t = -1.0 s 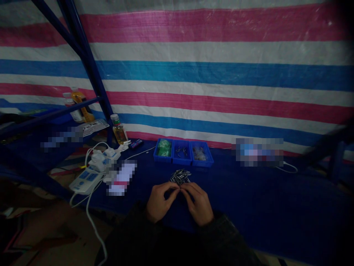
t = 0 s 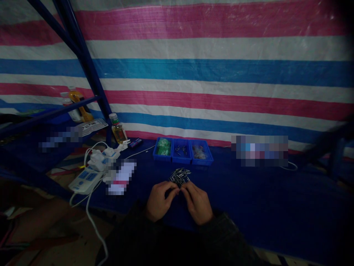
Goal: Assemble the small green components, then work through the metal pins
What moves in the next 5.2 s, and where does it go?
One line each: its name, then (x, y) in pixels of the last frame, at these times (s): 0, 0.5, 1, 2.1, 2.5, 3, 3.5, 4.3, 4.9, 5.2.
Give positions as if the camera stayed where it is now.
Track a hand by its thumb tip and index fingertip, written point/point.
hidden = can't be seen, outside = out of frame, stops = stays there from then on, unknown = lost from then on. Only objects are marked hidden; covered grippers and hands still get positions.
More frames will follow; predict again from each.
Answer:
small metal pin: (180, 188) (179, 188) (181, 187) (189, 156) hidden hidden hidden hidden hidden hidden
small metal pin: hidden hidden hidden hidden hidden (189, 180) (188, 181) (180, 188) stops
left hand: (178, 189)/(179, 194) (178, 189)/(179, 193) (178, 189)/(180, 193) (174, 184)/(176, 188) (175, 184)/(176, 188) (176, 185)/(177, 189) (176, 186)/(177, 184) (178, 189)/(180, 193) stops
right hand: (184, 189)/(180, 191) (184, 190)/(180, 191) (186, 187)/(183, 189) (192, 157)/(190, 158) (197, 174)/(195, 175) (192, 182)/(191, 184) (192, 183)/(191, 184) (185, 190)/(181, 191) stops

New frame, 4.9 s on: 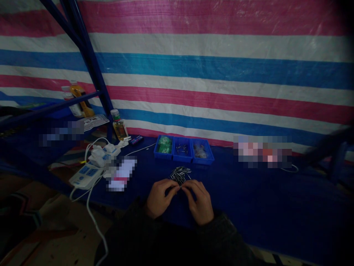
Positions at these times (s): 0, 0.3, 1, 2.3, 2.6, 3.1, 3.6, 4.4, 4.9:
small metal pin: hidden hidden hidden hidden (188, 175) (183, 181) (180, 185) stops
left hand: (179, 187)/(180, 191) (179, 187)/(181, 192) (178, 186)/(179, 190) (174, 180)/(175, 184) (175, 181)/(176, 185) (177, 182)/(180, 178) (180, 187)/(182, 189) stops
right hand: (186, 188)/(182, 189) (186, 187)/(182, 189) (188, 185)/(184, 188) (193, 176)/(193, 178) (190, 177)/(190, 179) (190, 182)/(186, 183) (184, 187)/(179, 187) stops

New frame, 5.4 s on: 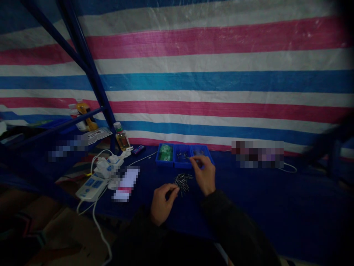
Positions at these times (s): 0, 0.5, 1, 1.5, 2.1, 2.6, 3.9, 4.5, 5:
small metal pin: hidden hidden (188, 181) (191, 179) (184, 190) (183, 191) (184, 192) (187, 190) hidden
right hand: (192, 159)/(190, 161) (193, 184)/(191, 184) (192, 183)/(187, 182) (196, 179)/(193, 180) (188, 192)/(185, 192) (187, 193)/(183, 194) (188, 193)/(185, 195) (191, 189)/(188, 192) (195, 160)/(193, 157)

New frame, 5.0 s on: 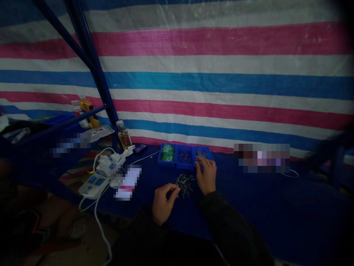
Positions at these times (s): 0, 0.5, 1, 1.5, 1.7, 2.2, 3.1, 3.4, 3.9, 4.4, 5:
small metal pin: hidden (193, 177) (194, 177) (194, 183) (190, 188) (188, 192) stops
left hand: (179, 188)/(180, 192) (179, 187)/(181, 191) (178, 186)/(180, 190) (180, 188)/(182, 181) (183, 190)/(185, 189) (183, 193)/(187, 193) (184, 194)/(186, 197) stops
right hand: (197, 161)/(195, 157) (196, 178)/(194, 179) (198, 178)/(196, 181) (199, 185)/(197, 186) (196, 190)/(193, 192) (194, 192)/(190, 194) (190, 195)/(187, 195) (188, 196)/(184, 195) (190, 195)/(186, 197) (190, 196)/(187, 198) (191, 195)/(187, 194)

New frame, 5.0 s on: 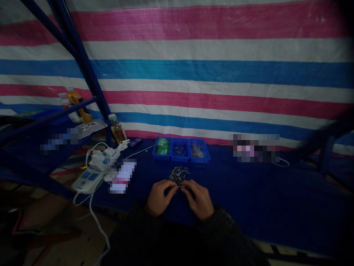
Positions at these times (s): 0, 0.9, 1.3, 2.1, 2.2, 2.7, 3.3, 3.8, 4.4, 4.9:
small metal pin: (180, 187) (180, 187) (180, 187) (181, 186) (181, 186) (184, 180) hidden hidden hidden hidden
small metal pin: hidden hidden hidden hidden hidden hidden hidden (190, 173) (179, 185) (179, 186)
left hand: (177, 187)/(179, 191) (177, 187)/(178, 192) (177, 187)/(178, 192) (177, 187)/(178, 192) (177, 187)/(178, 192) (174, 184)/(176, 188) (173, 183)/(174, 187) (173, 183)/(175, 185) (176, 186)/(180, 188) (178, 187)/(180, 189)
right hand: (184, 189)/(181, 187) (185, 188)/(182, 187) (185, 188)/(182, 188) (187, 186)/(185, 191) (186, 187)/(184, 190) (188, 180)/(186, 183) (193, 167)/(191, 168) (193, 173)/(192, 176) (184, 186)/(181, 188) (183, 188)/(178, 188)

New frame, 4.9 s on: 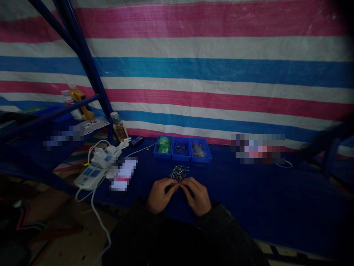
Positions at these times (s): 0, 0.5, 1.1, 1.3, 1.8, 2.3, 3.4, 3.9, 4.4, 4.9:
small metal pin: (180, 185) (180, 184) (181, 184) (180, 184) (184, 182) (181, 148) hidden hidden hidden hidden
small metal pin: hidden hidden hidden hidden hidden hidden (189, 169) (181, 183) stops
left hand: (178, 186)/(181, 188) (178, 185)/(180, 190) (177, 184)/(179, 190) (176, 184)/(178, 189) (176, 183)/(178, 187) (171, 179)/(173, 183) (172, 179)/(174, 177) (177, 183)/(178, 187) (179, 186)/(180, 189) (178, 186)/(180, 190)
right hand: (184, 186)/(179, 187) (184, 186)/(180, 186) (185, 185)/(181, 187) (184, 186)/(181, 184) (188, 183)/(185, 184) (187, 150)/(185, 150) (194, 171)/(192, 173) (186, 183)/(182, 186) (183, 186)/(179, 188) (184, 186)/(180, 187)

